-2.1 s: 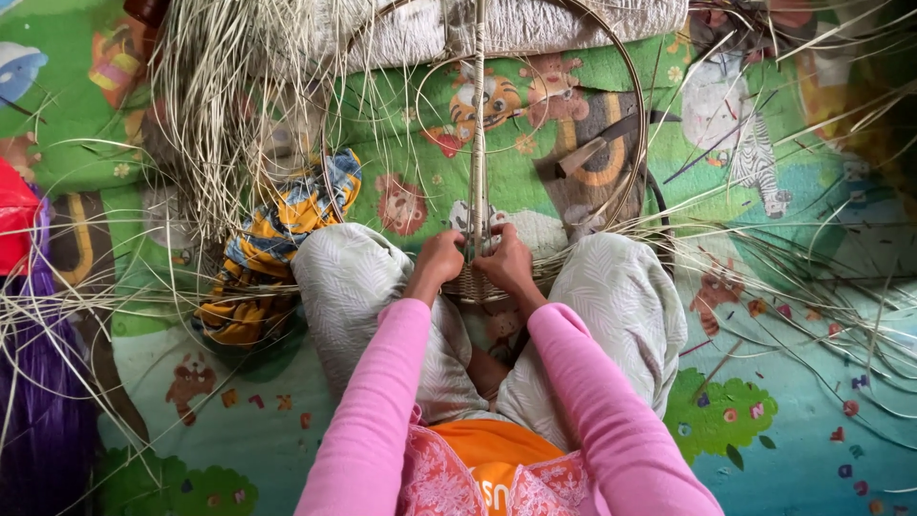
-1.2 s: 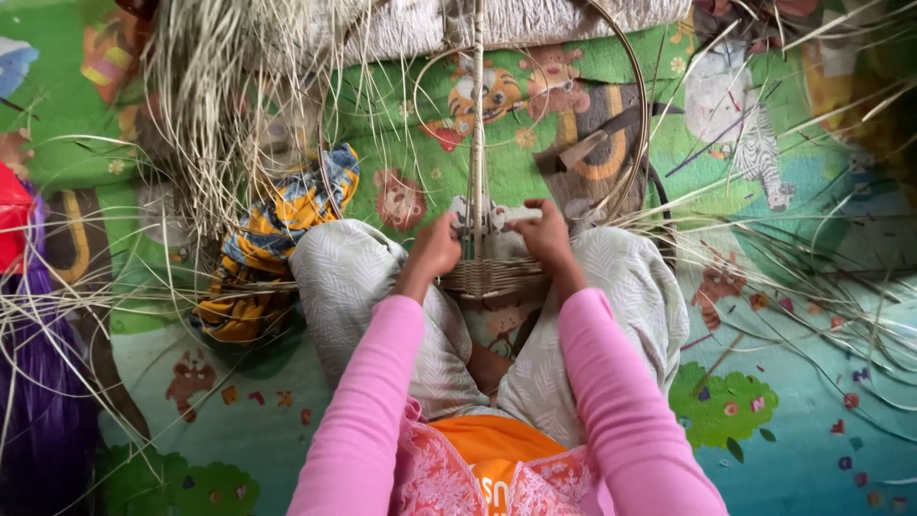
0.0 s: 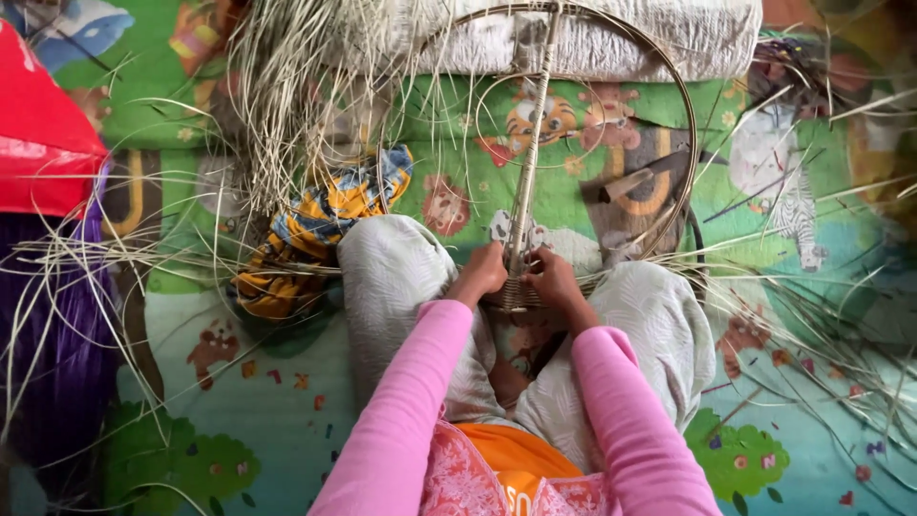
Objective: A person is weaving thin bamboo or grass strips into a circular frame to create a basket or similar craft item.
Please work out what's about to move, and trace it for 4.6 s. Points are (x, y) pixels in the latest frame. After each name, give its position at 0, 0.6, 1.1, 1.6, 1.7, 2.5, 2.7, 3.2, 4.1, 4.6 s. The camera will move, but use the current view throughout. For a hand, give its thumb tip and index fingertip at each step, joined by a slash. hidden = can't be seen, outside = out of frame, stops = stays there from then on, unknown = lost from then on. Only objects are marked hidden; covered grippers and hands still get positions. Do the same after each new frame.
thin pale weaving strip: hidden hidden hidden (318, 137) (324, 124) (536, 283) (593, 262) (534, 279) (593, 280) (552, 254)
left hand: (497, 267)/(497, 263) (456, 190)/(460, 177) (332, 181)/(320, 155) (309, 145)/(303, 140) (322, 138)/(324, 136) (503, 281)/(508, 283) (454, 246)/(465, 250) (536, 287)/(528, 288) (472, 306)/(467, 315) (481, 291)/(480, 297)
right hand: (522, 279)/(525, 260) (572, 242)/(586, 235) (580, 248)/(586, 244) (581, 250)/(587, 246) (579, 248)/(584, 245) (596, 290)/(591, 293) (785, 285)/(792, 308) (538, 287)/(532, 281) (732, 267)/(732, 269) (722, 273)/(722, 265)

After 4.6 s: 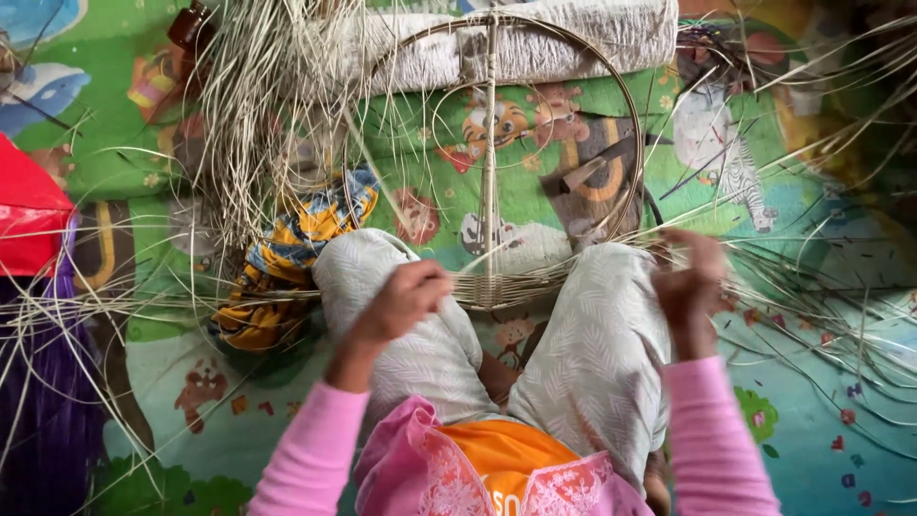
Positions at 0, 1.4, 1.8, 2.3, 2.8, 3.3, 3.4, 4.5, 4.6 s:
thin pale weaving strip: (509, 244) (523, 274) (523, 265) (555, 267) (617, 291) (526, 258) (528, 258) (567, 273) (552, 292)
left hand: (445, 285)/(446, 292) (490, 287)/(492, 287) (525, 273)/(532, 271) (452, 239)/(450, 242) (377, 220)/(378, 228) (517, 265)/(517, 263) (518, 262)/(518, 261) (311, 220)/(316, 224) (257, 209)/(260, 218)
right hand: (664, 242)/(662, 234) (577, 266)/(562, 268) (534, 266)/(528, 262) (707, 282)/(694, 291) outside (547, 250)/(540, 247) (554, 251)/(548, 253) (908, 317)/(887, 315) (906, 335)/(905, 342)

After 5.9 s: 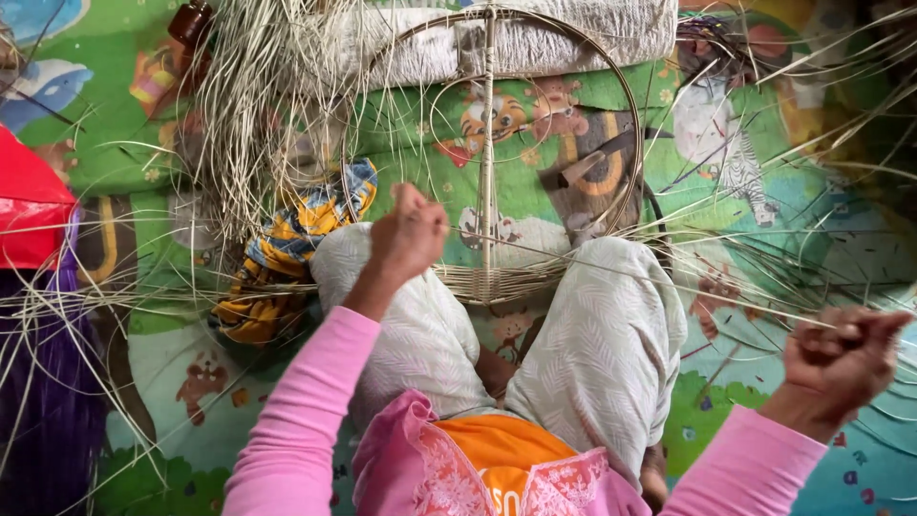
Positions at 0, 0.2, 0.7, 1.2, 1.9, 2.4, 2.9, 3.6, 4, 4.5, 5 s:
thin pale weaving strip: (616, 272) (614, 273) (600, 268) (529, 238) (502, 241) (502, 241) (499, 240) (496, 236) (495, 234) (491, 236) (425, 212)
left hand: (436, 220)/(433, 228) (393, 210)/(390, 215) (329, 212)/(335, 219) (520, 243)/(517, 249) (477, 241)/(484, 237) (484, 238)/(484, 238) (486, 233)/(485, 237) (488, 232)/(484, 237) (485, 234)/(485, 236) (481, 240)/(486, 241) (297, 186)/(294, 188)
right hand: (915, 322)/(873, 328) outside/(904, 342) (914, 336)/(916, 333) (540, 248)/(537, 238) (526, 242)/(530, 246) (526, 241)/(530, 246) (513, 243)/(518, 246) (506, 240)/(509, 243) (506, 240)/(507, 242) (494, 237)/(502, 242) (508, 240)/(513, 245)

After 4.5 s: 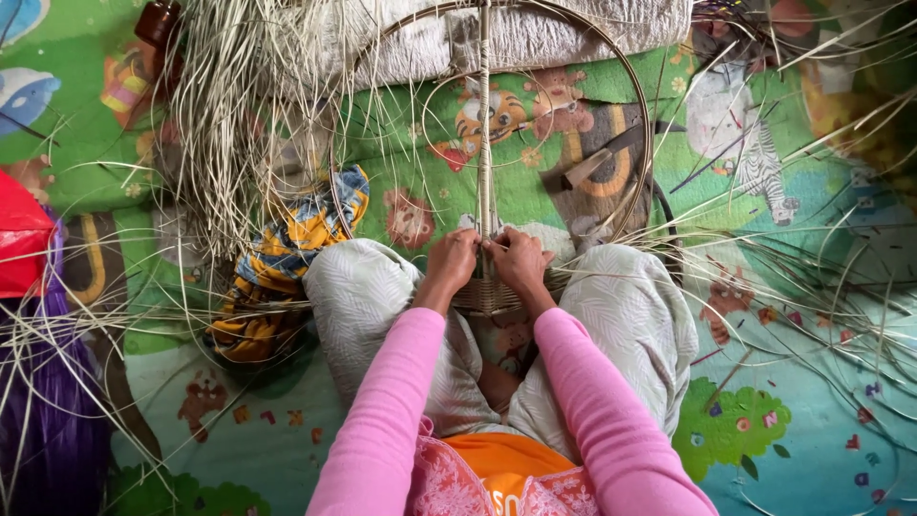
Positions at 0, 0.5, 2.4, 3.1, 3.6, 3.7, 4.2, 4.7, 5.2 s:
thin pale weaving strip: (483, 241) (411, 222) (406, 261) (485, 260) (485, 264) (485, 263) (473, 263) (420, 257) (429, 265)
left hand: (473, 246)/(478, 245) (272, 202)/(269, 205) (50, 230)/outside (455, 260)/(456, 262) (461, 267)/(453, 261) (460, 265)/(456, 264) (426, 242)/(426, 246) (342, 221)/(348, 228) (310, 290)/(307, 278)
right hand: (485, 244)/(494, 247) (501, 245)/(506, 249) (501, 258)/(514, 259) (509, 255)/(517, 260) (505, 261)/(515, 266) (505, 261)/(514, 266) (513, 261)/(521, 265) (521, 262)/(525, 266) (527, 260)/(531, 265)

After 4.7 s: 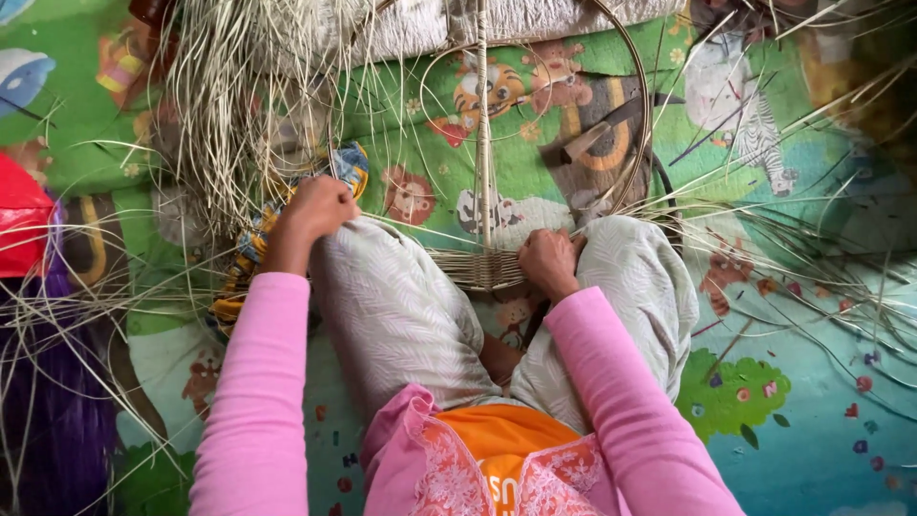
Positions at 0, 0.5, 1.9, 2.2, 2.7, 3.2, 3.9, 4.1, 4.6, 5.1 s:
thin pale weaving strip: (423, 245) (432, 254) (442, 258) (440, 261) (446, 259) (479, 261) hidden hidden hidden hidden
thin pale weaving strip: hidden hidden hidden hidden hidden hidden hidden hidden (282, 189) (340, 230)
left hand: (345, 210)/(351, 216) (313, 279)/(310, 267) (309, 280)/(303, 272) (286, 243)/(269, 224) (371, 210)/(360, 188) (462, 240)/(447, 219) (466, 249)/(463, 236) (440, 214)/(436, 183) (290, 209)/(286, 196) (323, 250)/(328, 248)
right hand: (525, 250)/(528, 254) (530, 247)/(535, 253) (580, 216)/(576, 215) (524, 243)/(523, 241) (508, 256)/(512, 252) (512, 257)/(511, 250) (488, 257)/(493, 231) (496, 241)/(503, 216) (517, 234)/(523, 224) (424, 266)/(399, 246)

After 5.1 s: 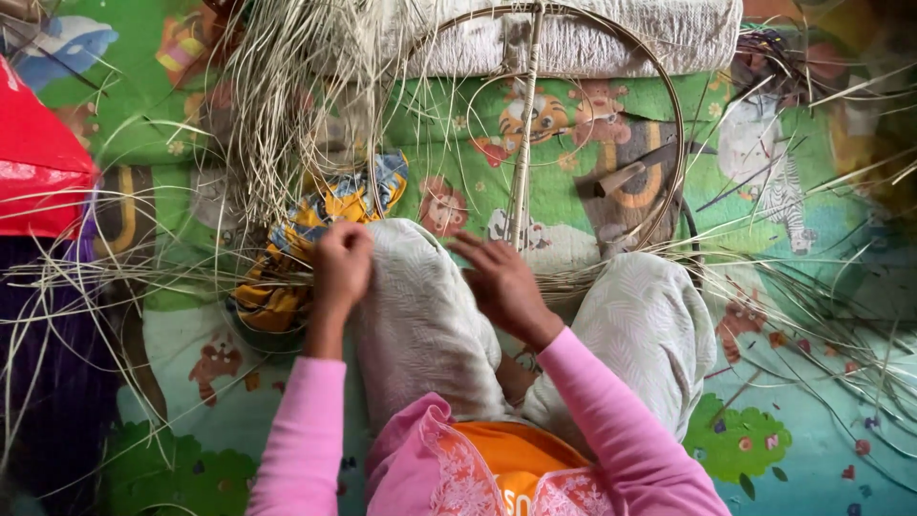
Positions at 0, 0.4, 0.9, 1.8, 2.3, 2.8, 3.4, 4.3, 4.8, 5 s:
thin pale weaving strip: (384, 222) (408, 245) (499, 255) (482, 214) (521, 254) (576, 249) (328, 146) (657, 269) (658, 273) (573, 262)
left hand: (366, 239)/(370, 238) (268, 244)/(272, 236) (483, 249)/(502, 243) (289, 196)/(304, 182) (507, 265)/(514, 262) (473, 276)/(488, 263) (183, 223)/(180, 205) (448, 205)/(447, 212) (458, 219)/(456, 223) (531, 251)/(533, 250)
right hand: (464, 267)/(445, 244) (505, 264)/(493, 260) (511, 271)/(510, 267) (628, 242)/(630, 241) (526, 259)/(524, 258) (676, 241)/(665, 240) (738, 273)/(731, 279) outside/(909, 317) outside (621, 269)/(628, 258)

